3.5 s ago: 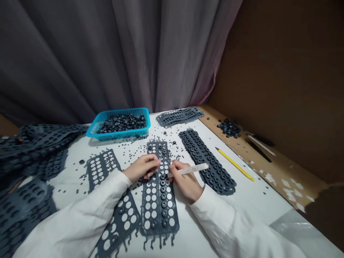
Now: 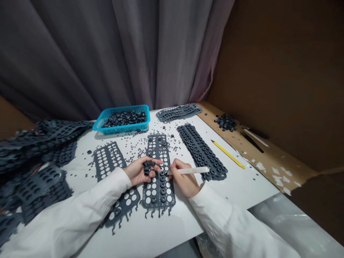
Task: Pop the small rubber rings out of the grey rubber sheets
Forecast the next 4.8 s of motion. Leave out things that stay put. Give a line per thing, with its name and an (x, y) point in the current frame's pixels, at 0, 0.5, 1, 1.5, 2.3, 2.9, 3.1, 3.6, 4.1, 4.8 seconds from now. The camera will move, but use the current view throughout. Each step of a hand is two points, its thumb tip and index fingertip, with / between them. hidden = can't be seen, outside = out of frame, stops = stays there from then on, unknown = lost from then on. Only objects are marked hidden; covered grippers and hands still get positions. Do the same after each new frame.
handful of small rubber rings: (148, 168) (148, 169) (143, 159) (138, 150) (144, 155) (149, 158) (149, 162) (149, 175) (150, 176) (157, 178)
left hand: (153, 159)/(161, 162) (157, 162)/(158, 162) (161, 174)/(166, 175) (148, 153)/(147, 151) (161, 181)/(169, 179) (159, 161)/(160, 162) (154, 152)/(155, 153) (157, 170)/(160, 168) (157, 166)/(160, 171) (167, 180)/(166, 185)

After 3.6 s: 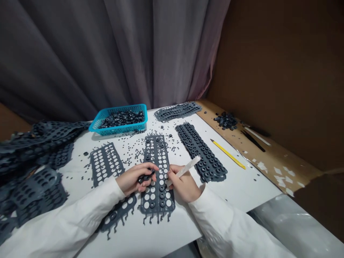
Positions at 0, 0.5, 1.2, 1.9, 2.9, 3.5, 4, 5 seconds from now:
white craft knife: (184, 170) (184, 170) (184, 170) (183, 175) (184, 193) (235, 110) (254, 126) (186, 182)
handful of small rubber rings: (145, 178) (146, 179) (154, 181) hidden (153, 180) (116, 116) hidden hidden
left hand: (153, 172)/(157, 170) (153, 168)/(157, 173) (164, 182)/(163, 187) (163, 185)/(163, 189) (162, 169)/(163, 174) (119, 100)/(126, 109) (147, 150)/(148, 142) (139, 131)/(140, 134)
right hand: (169, 172)/(172, 181) (168, 172)/(172, 181) (169, 173)/(173, 182) (168, 174)/(173, 182) (163, 174)/(172, 172) (230, 110)/(237, 106) (227, 116)/(218, 117) (175, 166)/(172, 163)

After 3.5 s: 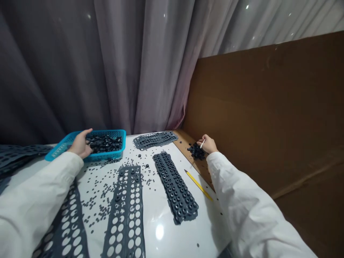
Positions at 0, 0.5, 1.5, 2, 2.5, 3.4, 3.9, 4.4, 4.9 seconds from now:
white craft knife: (203, 143) (213, 162) (158, 226) (170, 237) (165, 243) (166, 250) (170, 244) (152, 225) (165, 216)
grey perforated rubber sheet: (126, 215) (126, 215) (126, 215) (123, 215) (123, 211) (124, 206) (122, 217) stops
left hand: (97, 128)/(104, 136) (118, 187)/(121, 177) (114, 161)/(114, 164) outside/(129, 245) (125, 254)/(131, 247) (134, 243)/(132, 249) (114, 221)/(115, 216) (109, 242)/(114, 227) outside
right hand: (199, 143)/(204, 140) (194, 152)/(189, 151) (147, 206)/(144, 202) (148, 226)/(151, 239) (142, 236)/(148, 253) (142, 239)/(149, 256) (143, 235)/(144, 238) (117, 232)/(118, 229) (139, 204)/(140, 200)

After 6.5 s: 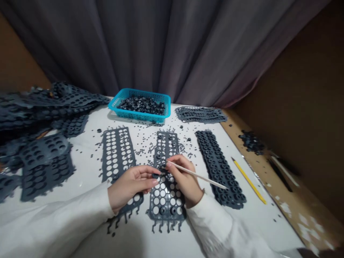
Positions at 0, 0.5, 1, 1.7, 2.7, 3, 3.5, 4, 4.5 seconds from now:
white craft knife: (196, 175) (191, 178) (186, 182) (218, 210) (225, 253) (221, 251) (246, 219) (200, 167) (196, 179)
left hand: (160, 180)/(161, 174) (246, 137)/(245, 134) (262, 128)/(257, 125) (174, 217)/(180, 212) (175, 214)/(177, 210) (178, 209)/(178, 211) (165, 193)/(165, 188) (148, 168)/(153, 170) (148, 167)/(155, 173)

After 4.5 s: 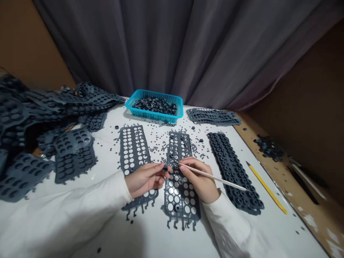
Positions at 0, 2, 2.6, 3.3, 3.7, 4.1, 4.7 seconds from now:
white craft knife: (213, 178) hidden outside (302, 210) (267, 230) outside (143, 199)
grey perforated rubber sheet: (181, 176) (204, 144) (243, 70) (214, 115) stops
left hand: (164, 163)/(170, 169) (225, 133)/(216, 136) (235, 60)/(237, 61) (209, 115)/(204, 114) (161, 208)/(174, 188) (129, 190)/(134, 169) (128, 133)/(125, 132)

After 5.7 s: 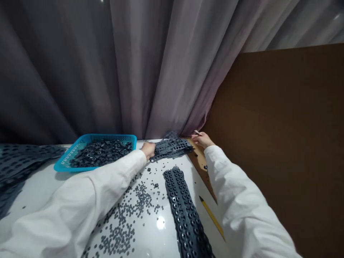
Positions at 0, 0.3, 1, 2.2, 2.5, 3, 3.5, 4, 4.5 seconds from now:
white craft knife: (198, 133) (187, 147) (187, 144) outside (230, 192) (216, 199) (140, 194) outside outside
grey perforated rubber sheet: (172, 143) (166, 149) (169, 147) (149, 193) stops
grey rubber sheet full of rings: (186, 214) (186, 214) (186, 214) (180, 208) (190, 198) (174, 209) (122, 220) (69, 257) outside
left hand: (157, 145)/(157, 143) (157, 163)/(155, 157) outside/(75, 251) outside/(112, 253) (143, 191)/(145, 185) (147, 189)/(149, 178) (122, 204)/(124, 200) (58, 235)/(79, 220) outside
right hand: (192, 139)/(197, 137) (186, 148)/(190, 146) (189, 143)/(190, 142) (212, 236)/(218, 240) (223, 177)/(231, 183) (203, 177)/(221, 185) (113, 179)/(138, 170) outside outside

